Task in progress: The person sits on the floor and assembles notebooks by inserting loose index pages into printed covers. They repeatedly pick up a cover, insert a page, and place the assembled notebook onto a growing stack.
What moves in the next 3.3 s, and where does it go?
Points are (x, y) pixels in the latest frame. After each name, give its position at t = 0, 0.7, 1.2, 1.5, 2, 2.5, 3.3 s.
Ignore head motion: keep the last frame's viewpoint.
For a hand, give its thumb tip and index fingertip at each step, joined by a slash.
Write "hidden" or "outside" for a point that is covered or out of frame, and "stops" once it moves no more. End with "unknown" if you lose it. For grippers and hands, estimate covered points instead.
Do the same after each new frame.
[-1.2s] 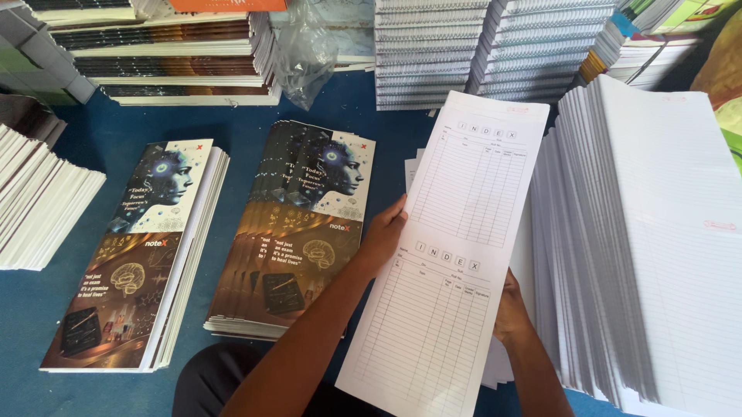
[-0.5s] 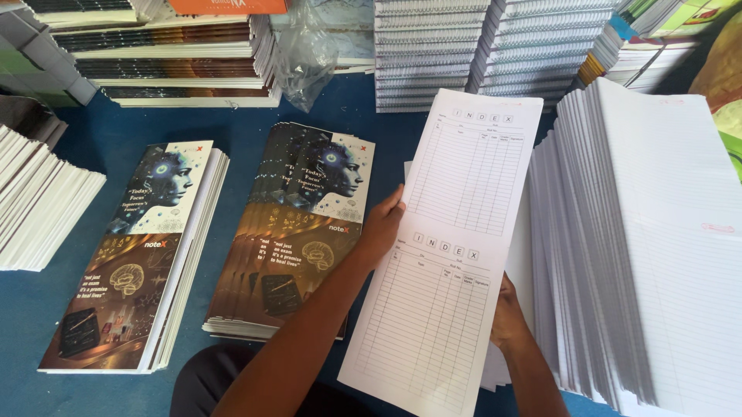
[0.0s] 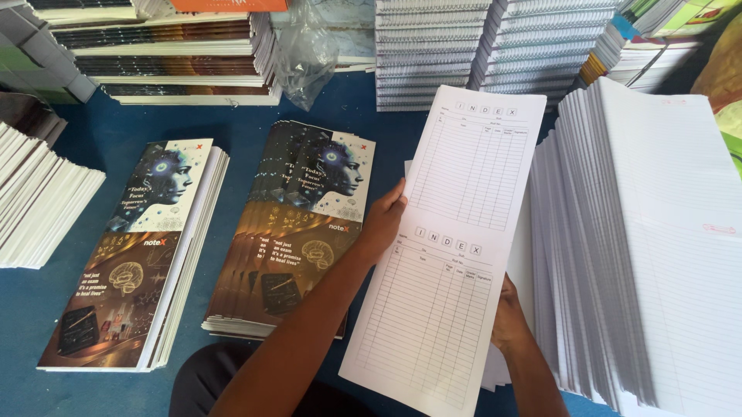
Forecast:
folded white index sheet: (448, 240) (446, 240) (440, 243) (434, 243) (452, 237) (445, 242) (437, 277)
left hand: (406, 197)/(405, 181) (405, 197)/(405, 181) (407, 206)/(412, 210) (411, 213)/(415, 213) (427, 207)/(433, 206) (428, 211)/(431, 208) (400, 300)/(395, 277)
right hand: (471, 277)/(467, 264) (470, 277)/(464, 265) (465, 279)/(458, 271) (461, 276)/(452, 275) (516, 260)/(476, 251) (468, 274)/(467, 268) (456, 292)/(460, 286)

